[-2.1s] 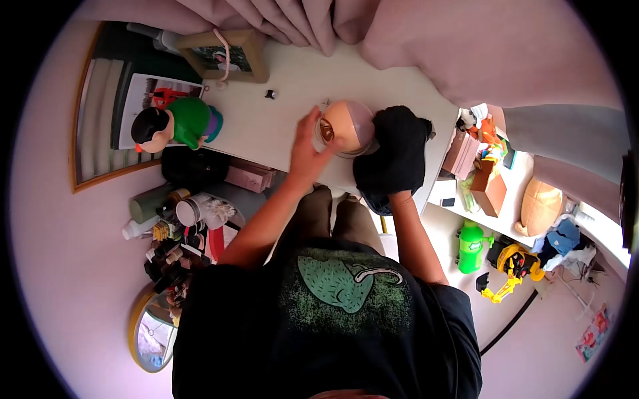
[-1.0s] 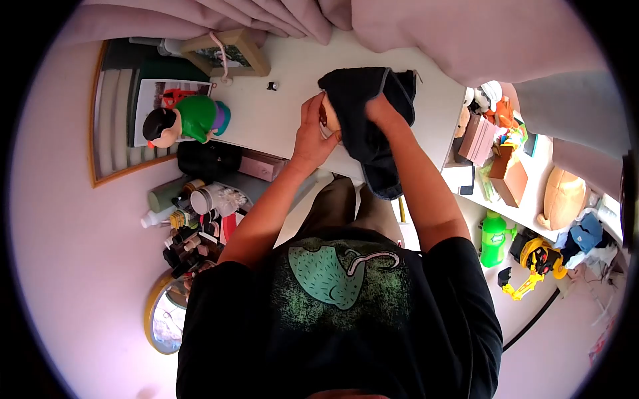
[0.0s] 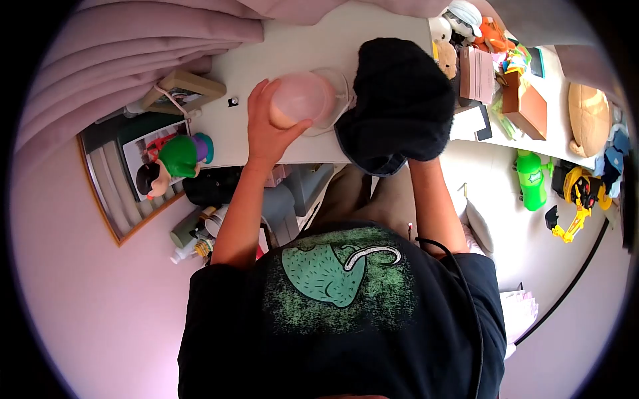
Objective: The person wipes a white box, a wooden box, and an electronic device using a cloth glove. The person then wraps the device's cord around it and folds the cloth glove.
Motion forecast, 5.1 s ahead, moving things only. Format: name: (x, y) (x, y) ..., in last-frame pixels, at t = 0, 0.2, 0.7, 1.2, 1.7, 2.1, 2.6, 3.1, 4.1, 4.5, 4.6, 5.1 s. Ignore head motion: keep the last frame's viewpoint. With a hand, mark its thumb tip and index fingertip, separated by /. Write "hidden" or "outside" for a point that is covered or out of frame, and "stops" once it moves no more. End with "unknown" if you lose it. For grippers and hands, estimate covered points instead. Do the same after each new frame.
pink electronic device with white cord: (302, 101) (285, 103) (270, 114) (279, 103) (281, 108) (259, 111) (261, 91) (255, 81) (204, 150) (167, 161) (196, 153) (217, 135)
dark cloth glove: (397, 105) (395, 107) (339, 92) (360, 98) (355, 103) (317, 85) (326, 79) (314, 137) (285, 144) (231, 188) (263, 139) (279, 122)
left hand: (305, 121)/(272, 79) (290, 124)/(249, 92) (293, 128)/(253, 98) (275, 117)/(243, 101) (255, 117)/(249, 107) (258, 117)/(239, 109) (244, 114)/(236, 100) (222, 141)/(216, 98) (184, 209)/(188, 99) (148, 198)/(174, 104) (149, 187)/(195, 104) (167, 151)/(208, 100)
right hand: (380, 100)/(391, 63) (384, 108)/(400, 77) (295, 96)/(293, 81) (355, 99)/(349, 70) (321, 110)/(316, 80) (273, 100)/(266, 72) (277, 83)/(284, 56) (294, 66)/(283, 28) (188, 90)/(187, 32) (143, 139)/(144, 101) (157, 84)/(167, 85) (198, 61)/(217, 57)

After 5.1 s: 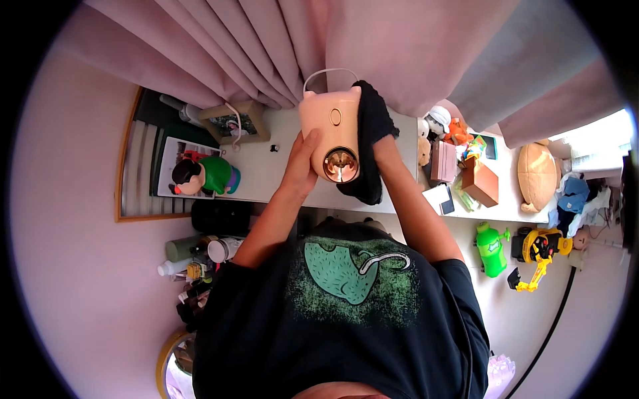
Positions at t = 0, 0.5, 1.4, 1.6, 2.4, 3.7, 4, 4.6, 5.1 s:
pink electronic device with white cord: (332, 134) (335, 138) (336, 163) (342, 160) (326, 164) (313, 179) (318, 186) stops
dark cloth glove: (371, 135) (377, 133) (360, 158) stops
pink and grey curtain: (394, 55) (394, 55) (454, 6) outside outside (234, 76) (259, 67) (293, 51) (312, 35)
left hand: (310, 124)/(324, 118) (300, 128)/(325, 121) (322, 148)/(338, 148) (327, 144)/(344, 144) (306, 152)/(324, 151) (290, 166)/(313, 164) (295, 175)/(315, 172) stops
right hand: (349, 95)/(349, 99) (348, 105)/(345, 101) (573, 69)/(580, 72) (514, 16)/(514, 10) unknown

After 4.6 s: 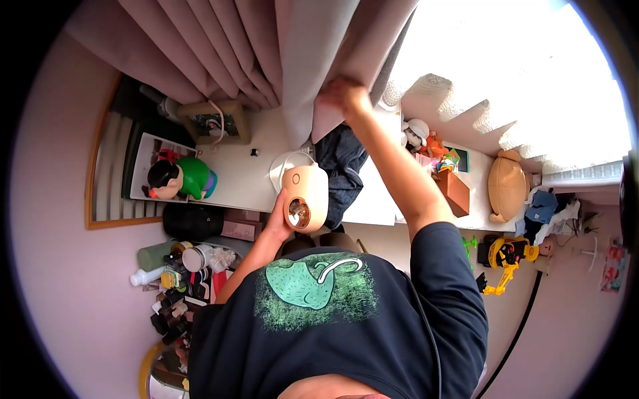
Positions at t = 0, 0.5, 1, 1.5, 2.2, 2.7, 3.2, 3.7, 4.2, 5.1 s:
pink electronic device with white cord: (306, 198) (302, 193) (313, 189) (300, 182) (299, 176) (317, 166) (324, 165) (323, 170) (301, 151) (319, 165)
dark cloth glove: (341, 170) (341, 170) (341, 170) (341, 170) (361, 177) (361, 167) (370, 167) (372, 176) (347, 186) (357, 175)
pink and grey curtain: (310, 58) (336, 45) (364, 57) (359, 80) stops
left hand: (284, 186)/(302, 184) (280, 183)/(297, 181) (297, 177)/(300, 171) (274, 174)/(296, 169) (268, 172)/(290, 161) (321, 182)/(289, 141) (335, 199)/(283, 142) (312, 192)/(297, 137) (266, 155)/(291, 140) (280, 146)/(297, 136)
right hand: (343, 72)/(339, 72) (441, 84)/(431, 79) (415, 59)/(427, 54) (358, 155)/(361, 152) (343, 175)/(343, 146) (330, 175)/(341, 125) (334, 170)/(348, 116) (334, 163)/(344, 123) (316, 175)/(329, 146) (337, 134)/(337, 131)

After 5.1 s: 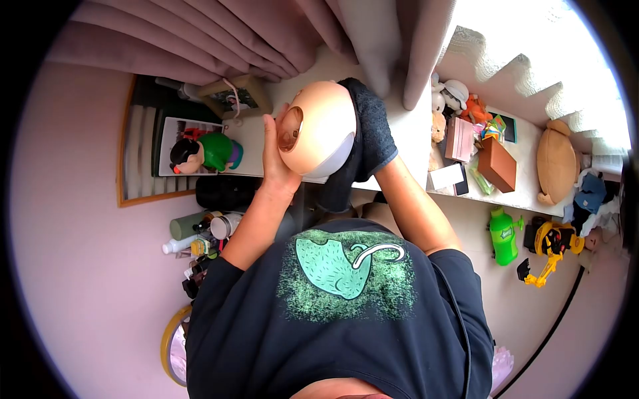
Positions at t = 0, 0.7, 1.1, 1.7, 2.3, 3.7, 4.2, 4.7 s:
pink electronic device with white cord: (318, 129) (292, 135) (303, 143) (316, 129) (313, 131) (309, 118) (303, 120) (293, 118)
dark cloth glove: (367, 138) (371, 129) (359, 139) (368, 144) (354, 109) (359, 120) (353, 133) (353, 142)
left hand: (266, 113)/(293, 101) (260, 130)/(289, 118) (274, 135)/(300, 124) (324, 173)/(288, 101) (324, 157)/(289, 98) (280, 116)/(287, 93) (281, 113)/(285, 94) (256, 114)/(290, 103)
right hand: (334, 94)/(338, 91) (348, 112)/(345, 96) (339, 124)/(334, 112) (330, 112)/(328, 98) (319, 97)/(306, 73) (324, 145)/(320, 69) (318, 124)/(315, 98) (315, 119)/(316, 84)

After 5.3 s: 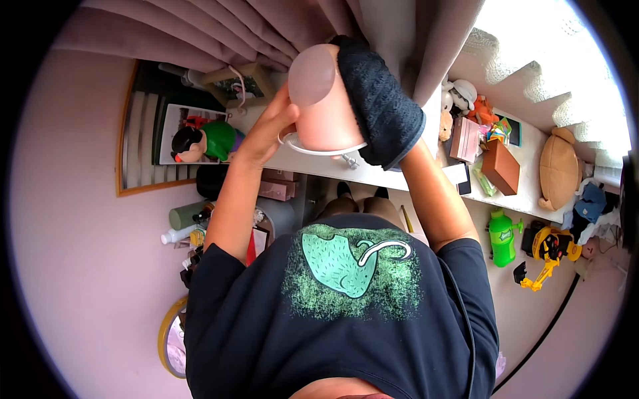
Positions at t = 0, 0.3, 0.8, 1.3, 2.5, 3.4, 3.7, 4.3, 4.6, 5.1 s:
pink electronic device with white cord: (323, 100) (317, 100) (329, 116) (296, 101) (305, 125) (316, 132) (309, 131) (292, 120) (311, 147) (303, 155)
dark cloth glove: (379, 103) (369, 107) (381, 100) (361, 131) (355, 96) (369, 87) (370, 117) (350, 124) (363, 113) (350, 124)
left hand: (298, 97)/(301, 77) (311, 98)/(306, 75) (283, 113)/(325, 100) (248, 83)/(283, 62) (285, 133)/(291, 71) (284, 132)/(302, 86) (277, 129)/(298, 91) (294, 141)/(260, 83) (270, 124)/(306, 111) (270, 113)/(312, 120)
right hand: (340, 124)/(342, 60) (332, 116)/(331, 58) (336, 89)/(329, 58) (335, 134)/(339, 98) (333, 115)/(314, 82) (336, 95)/(319, 64) (356, 132)/(341, 107) (331, 127)/(317, 99) (349, 135)/(325, 95) (329, 146)/(302, 88)

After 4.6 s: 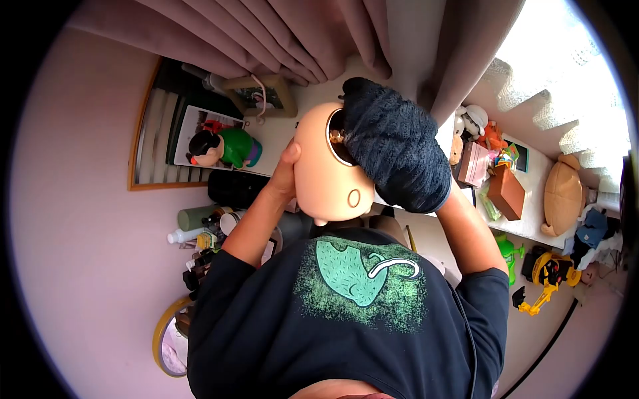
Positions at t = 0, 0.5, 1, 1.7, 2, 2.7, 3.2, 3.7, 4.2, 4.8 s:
pink electronic device with white cord: (332, 165) (322, 171) (335, 155) (335, 125) (307, 106) (273, 113) (269, 119) (276, 126) (262, 112) (264, 73)
dark cloth glove: (396, 146) (384, 155) (395, 157) (407, 138) (389, 137) (382, 154) stops
left hand: (296, 140)/(329, 129) (295, 128)/(333, 138) (291, 124)/(331, 119) (276, 102)/(331, 81) (263, 92)/(302, 70) (262, 97)/(296, 76) (248, 106)/(281, 80) (254, 111)/(287, 89) (245, 103)/(276, 78) (213, 103)/(251, 60)
right hand: (371, 158)/(354, 119) (351, 166)/(332, 110) (373, 143)/(355, 111) (369, 117)/(358, 80) (360, 118)/(356, 94) (389, 133)/(388, 120) (396, 119)/(385, 124) (442, 76)/(428, 76) (351, 177)/(353, 165) (338, 188)/(330, 179)

